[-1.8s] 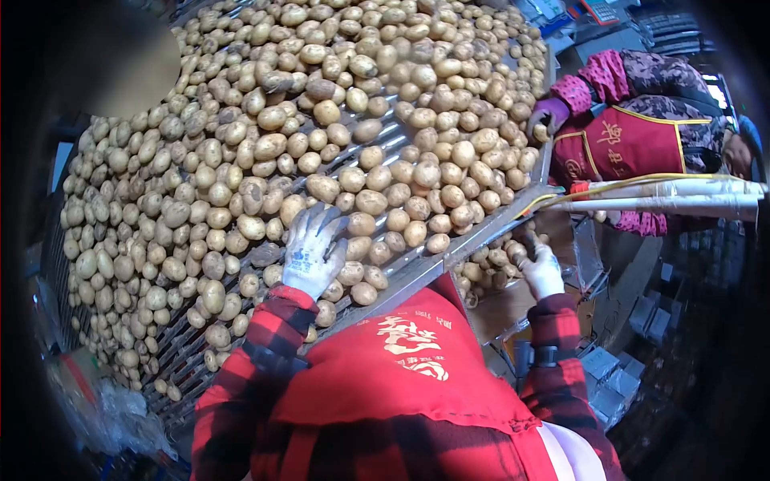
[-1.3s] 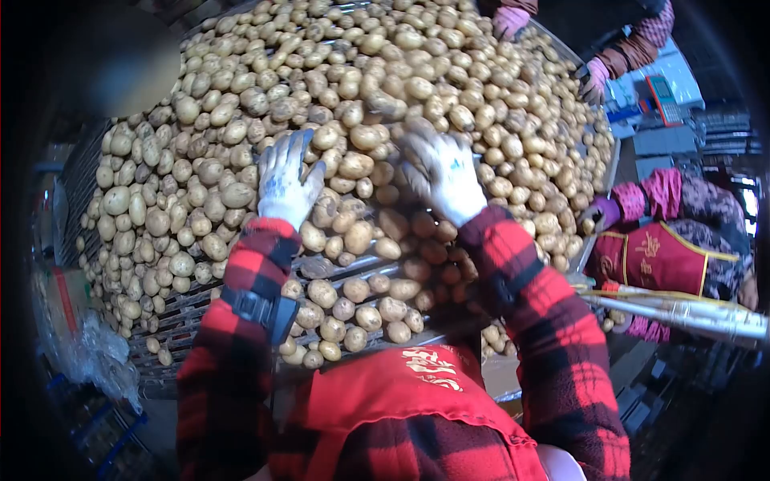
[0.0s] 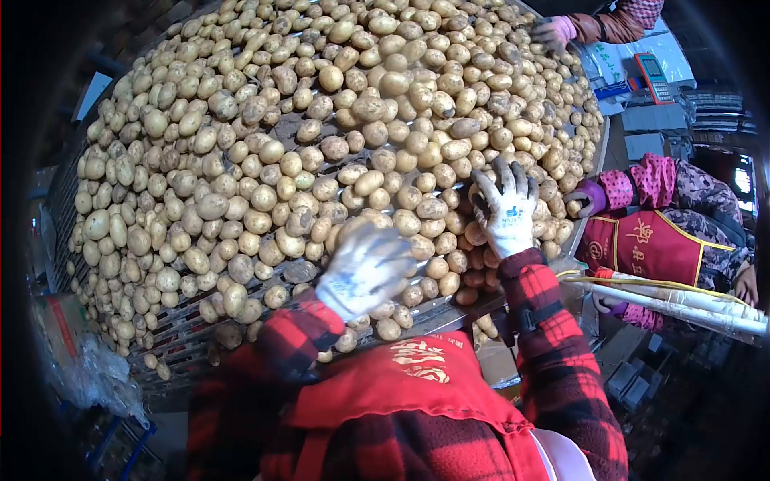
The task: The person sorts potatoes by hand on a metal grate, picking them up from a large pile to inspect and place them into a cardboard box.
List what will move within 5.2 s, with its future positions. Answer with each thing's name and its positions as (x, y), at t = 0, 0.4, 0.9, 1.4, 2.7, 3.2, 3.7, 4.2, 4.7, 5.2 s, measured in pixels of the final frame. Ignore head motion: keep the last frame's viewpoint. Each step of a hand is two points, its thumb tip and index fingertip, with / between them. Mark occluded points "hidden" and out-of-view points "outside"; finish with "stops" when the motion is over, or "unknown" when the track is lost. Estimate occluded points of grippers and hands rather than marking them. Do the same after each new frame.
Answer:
small yellow potato: hidden hidden hidden hidden hidden hidden (460, 286) (523, 434) hidden hidden
pile of potatoes: (337, 162) (328, 164) (319, 165) (309, 174) (290, 182) (326, 168) (372, 173) (393, 157) (393, 152) (359, 149)
left hand: (390, 275)/(407, 255) (331, 220)/(330, 191) (330, 230)/(328, 207) (362, 322)/(370, 299) (360, 318)/(363, 299) (285, 199)/(286, 189) (282, 177)/(279, 180) (276, 170)/(277, 160) (341, 206)/(346, 190) (343, 239)/(362, 234)
right hand: (476, 205)/(477, 172) (403, 133)/(402, 107) (340, 218)/(333, 190) (378, 224)/(364, 191) (314, 180)/(309, 168) (312, 167)/(314, 162) (455, 265)/(441, 235) (532, 429)/(529, 418) (516, 378)/(519, 368) (451, 270)/(458, 248)

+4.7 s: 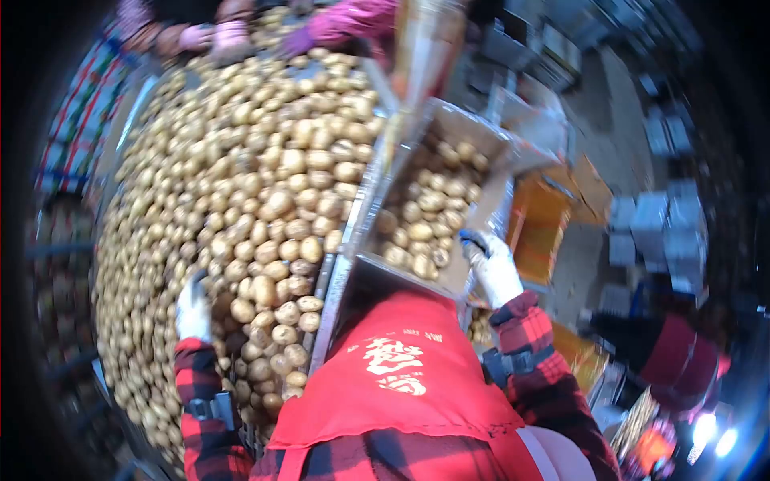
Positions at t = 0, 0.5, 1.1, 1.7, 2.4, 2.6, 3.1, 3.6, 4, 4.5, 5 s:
handful of small potatoes: hidden (208, 308) (212, 316) (214, 323) (208, 331) (210, 326) (207, 333) (179, 328) (178, 330) (177, 329) (184, 326)
pile of potatoes: (229, 216) (209, 240) (225, 272) (210, 283) (207, 287) (207, 289) (210, 293) (199, 296) (187, 301) (194, 295) (193, 299)
left hand: (198, 286)/(200, 274) (196, 304)/(207, 290) (209, 313)/(216, 300) (194, 312)/(206, 293) (194, 328)/(197, 314) (196, 325)/(198, 310) (194, 327)/(196, 312) (167, 323)/(163, 303) (166, 325)/(163, 305) (166, 325)/(164, 310) (173, 322)/(171, 306)
right hand: (465, 250)/(460, 239) (257, 251)/(244, 235) (179, 170)/(168, 167) (178, 243)/(175, 233) (170, 228)/(167, 225) (162, 257)/(151, 254) (164, 261)/(160, 261) (158, 266)/(149, 266) (148, 282)/(149, 281) (160, 257)/(153, 254) (135, 253)/(132, 248)

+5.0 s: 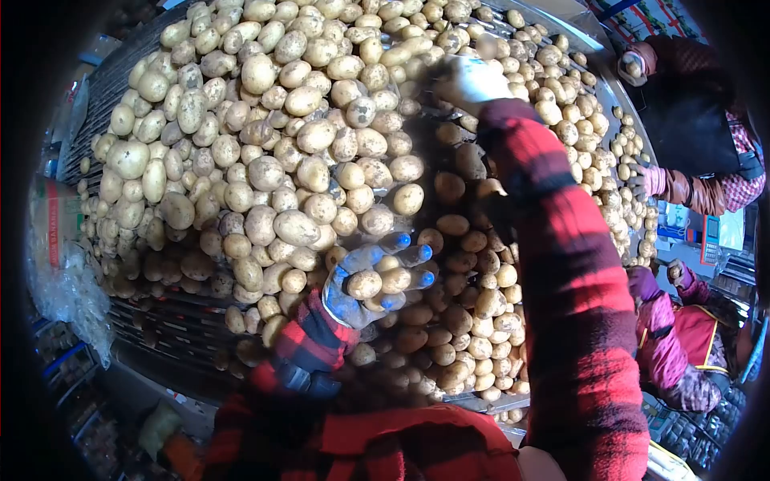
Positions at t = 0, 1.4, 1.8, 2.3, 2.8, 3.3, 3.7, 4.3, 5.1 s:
handful of small potatoes: (378, 286) (400, 272) (501, 383) (517, 420) (525, 442) (524, 445) (539, 465) hidden hidden
pile of potatoes: (361, 180) (568, 273) (568, 273) (568, 273) (568, 273) (568, 273) (568, 273) (568, 273) (429, 233)
left hand: (369, 247)/(398, 239) (410, 246)/(447, 233) (523, 364)/(543, 360) (547, 434)/(563, 427) (537, 433)/(552, 427) (526, 431)/(545, 427) (500, 423)/(526, 419) (500, 424)/(524, 419) (365, 199)/(364, 162)
right hand: (443, 89)/(444, 74) outside/(492, 474) (500, 476)/(504, 466) (548, 429)/(553, 422) (537, 433)/(540, 429) (536, 441)/(543, 430) (549, 464)/(550, 461) (565, 440)/(565, 434) (514, 396)/(540, 388)

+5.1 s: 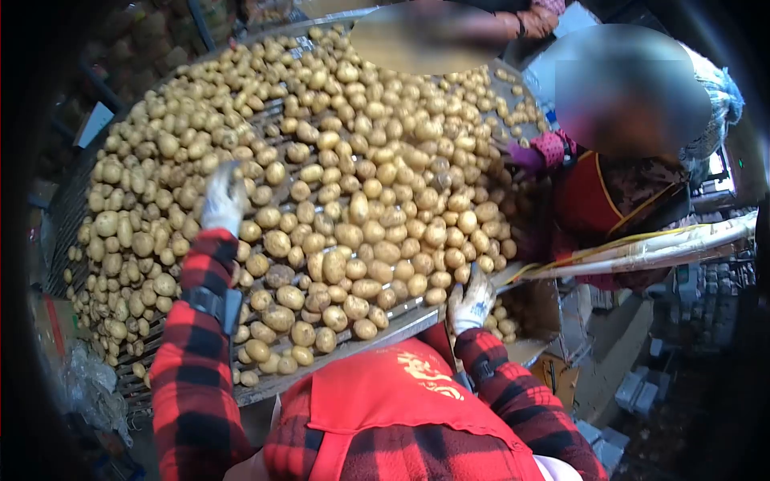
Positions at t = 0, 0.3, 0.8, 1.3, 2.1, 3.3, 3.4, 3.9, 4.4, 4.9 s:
pile of potatoes: (313, 198) (328, 210) (358, 179) (397, 159) (334, 176) (343, 135) (344, 132) (334, 146) (344, 153) (362, 157)
left hand: (241, 179)/(234, 161) (255, 154)/(247, 135) (335, 124)/(331, 126) (433, 103)/(418, 93) (290, 122)/(282, 101) (351, 166)/(354, 138) (341, 158)/(337, 133) (332, 155)/(322, 130) (328, 154)/(316, 130) (423, 218)/(433, 200)
right hand: (457, 286)/(475, 264) (459, 284)/(475, 262) (458, 285)/(474, 264) (457, 286)/(475, 263) (459, 284)/(475, 264) (394, 186)/(386, 157) (399, 172)/(389, 149) (440, 112)/(442, 97) (454, 210)/(459, 184) (458, 265)/(468, 244)

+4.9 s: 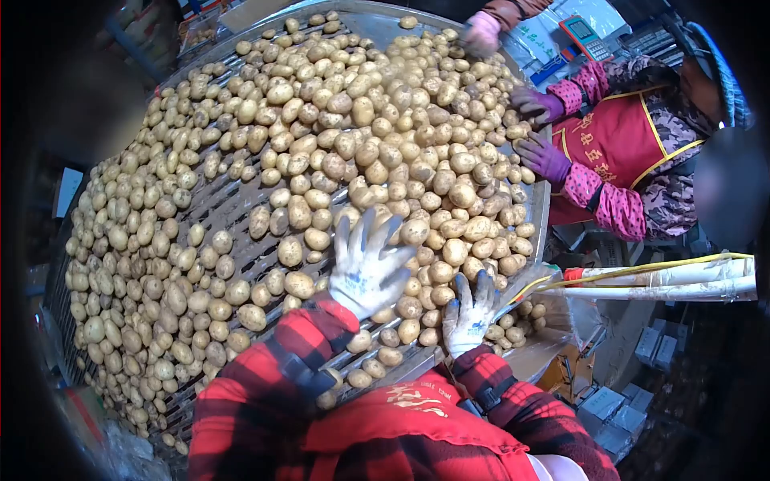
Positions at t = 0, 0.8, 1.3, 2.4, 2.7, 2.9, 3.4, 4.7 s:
pile of potatoes: (319, 192) (299, 183) (299, 195) (308, 216) (285, 219) (274, 206) (316, 163) (330, 209)
left hand: (399, 267)/(407, 243) (361, 182)/(361, 152) (392, 178)/(385, 140) (277, 300)/(260, 274) (277, 300)/(260, 270) (277, 298)/(259, 272) (276, 298)/(260, 268) (259, 306)/(247, 281)
right hand: (451, 303)/(460, 278) (453, 301)/(459, 276) (451, 302)/(459, 277) (395, 284)/(401, 251) (399, 204)/(405, 173) (370, 165)/(375, 137) (290, 156)/(298, 140) (449, 317)/(484, 299)

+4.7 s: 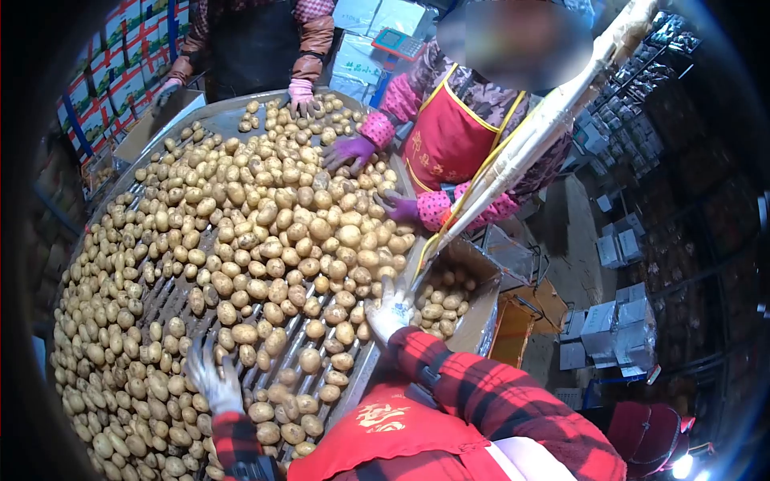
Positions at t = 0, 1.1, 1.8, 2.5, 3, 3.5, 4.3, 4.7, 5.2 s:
pile of potatoes: (241, 265) (229, 261) (216, 274) (213, 302) (205, 282) (189, 292) (197, 282) (193, 300) (184, 336)
left hand: (221, 362)/(204, 343) (187, 363)/(174, 373) (273, 238)/(260, 220) (306, 463)/(271, 436) (267, 310)/(251, 283) (241, 250)/(223, 225) (158, 287)/(139, 274) (238, 359)/(220, 338) (280, 411)/(268, 395)
right hand: (368, 306)/(389, 278) (366, 304)/(386, 275) (366, 301)/(384, 275) (357, 351)/(347, 320) (281, 328)/(256, 302) (256, 223)/(237, 206) (308, 328)/(289, 309) (259, 290)/(240, 271) (259, 307)/(240, 285)

